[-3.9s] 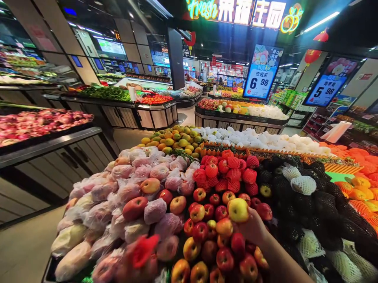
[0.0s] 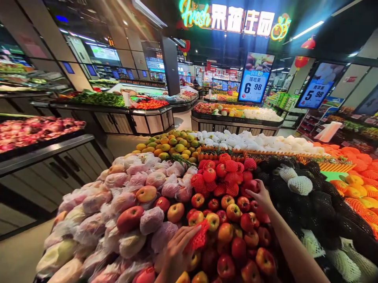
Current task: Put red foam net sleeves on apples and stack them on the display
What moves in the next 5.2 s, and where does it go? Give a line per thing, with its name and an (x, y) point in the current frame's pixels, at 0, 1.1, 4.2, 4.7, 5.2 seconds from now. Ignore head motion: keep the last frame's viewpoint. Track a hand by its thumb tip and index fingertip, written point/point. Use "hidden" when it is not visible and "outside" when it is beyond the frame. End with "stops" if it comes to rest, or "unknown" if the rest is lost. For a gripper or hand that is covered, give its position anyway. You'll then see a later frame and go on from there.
red foam net sleeve: (198, 236) (224, 213) hidden hidden hidden
dark red apple: (252, 187) (274, 189) (260, 197) (251, 195) (252, 194)
left hand: (190, 239)/(202, 229) (224, 213)/(228, 207) unknown
right hand: (245, 192)/(249, 181) (272, 187)/(273, 187) (255, 200)/(263, 194) (246, 199)/(249, 191) (250, 200)/(251, 185)

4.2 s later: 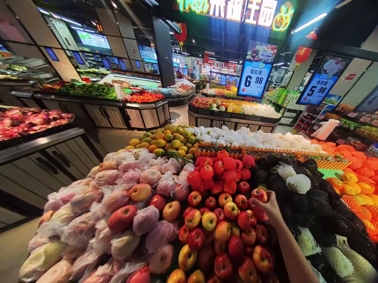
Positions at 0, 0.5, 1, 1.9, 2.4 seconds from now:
dark red apple: (259, 197) (250, 193) (250, 192) hidden hidden
red apple: hidden hidden hidden (210, 191) (207, 199)
right hand: (253, 199)/(262, 193) (245, 198)/(247, 189) (248, 198)/(249, 184) (246, 187)/(244, 186) unknown

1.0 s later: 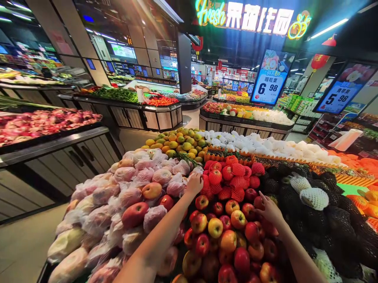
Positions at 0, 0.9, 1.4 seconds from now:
red apple: hidden (218, 198) (214, 206)
left hand: (202, 181)/(203, 179) (217, 207)/(222, 191) (210, 216)/(217, 200)
right hand: (257, 209)/(258, 193) (256, 197)/(253, 196) unknown

